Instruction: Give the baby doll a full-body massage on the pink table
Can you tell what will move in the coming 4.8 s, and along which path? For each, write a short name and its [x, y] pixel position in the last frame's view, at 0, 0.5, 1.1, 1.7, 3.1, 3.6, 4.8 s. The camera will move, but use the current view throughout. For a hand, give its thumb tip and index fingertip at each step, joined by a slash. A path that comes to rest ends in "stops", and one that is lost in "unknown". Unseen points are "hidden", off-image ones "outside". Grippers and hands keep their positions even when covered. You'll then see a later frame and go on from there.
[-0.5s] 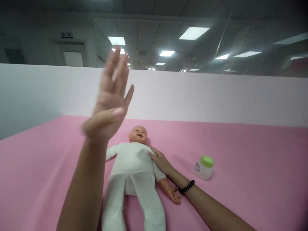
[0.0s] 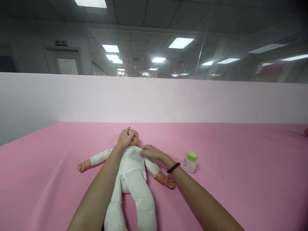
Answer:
left hand: [133, 132]/[131, 127] [128, 132]/[128, 129] stops

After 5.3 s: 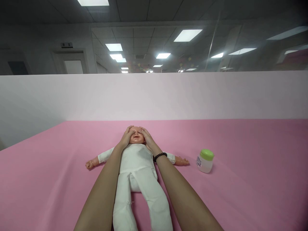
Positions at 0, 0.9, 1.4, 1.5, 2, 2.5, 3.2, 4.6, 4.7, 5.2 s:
left hand: [134, 131]/[134, 127] [131, 131]/[131, 127] [131, 143]/[127, 135] [127, 147]/[127, 140] [117, 159]/[119, 148] [98, 156]/[95, 154] [108, 144]/[105, 144] [121, 154]/[125, 145] [121, 154]/[125, 145] [107, 145]/[102, 141]
right hand: [139, 130]/[140, 127] [141, 130]/[139, 127] [144, 142]/[144, 146] [144, 146]/[146, 150] [162, 159]/[163, 155] [174, 155]/[174, 151] unknown

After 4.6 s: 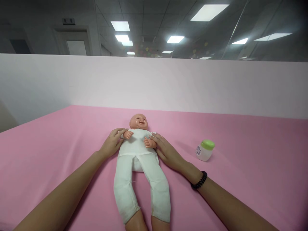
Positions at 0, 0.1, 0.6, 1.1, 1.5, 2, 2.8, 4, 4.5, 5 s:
small bottle with green cap: [205, 150] [205, 150] [205, 150] [205, 150] [205, 150] [161, 149] [180, 148] stops
left hand: [124, 138]/[128, 130] [124, 138]/[128, 130] [111, 129]/[107, 125] unknown
right hand: [156, 147]/[149, 137] [156, 147]/[149, 137] [168, 134]/[171, 127] [179, 138]/[179, 130] [197, 139]/[201, 136] [154, 142]/[158, 131] [147, 152]/[146, 133] [145, 153]/[139, 144] [147, 145]/[145, 144] [145, 153]/[138, 143]

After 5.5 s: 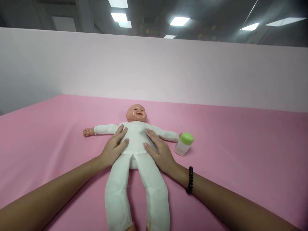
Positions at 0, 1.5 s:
left hand: [130, 139]/[128, 127] [131, 148]/[139, 135]
right hand: [144, 143]/[145, 131] [145, 147]/[135, 137]

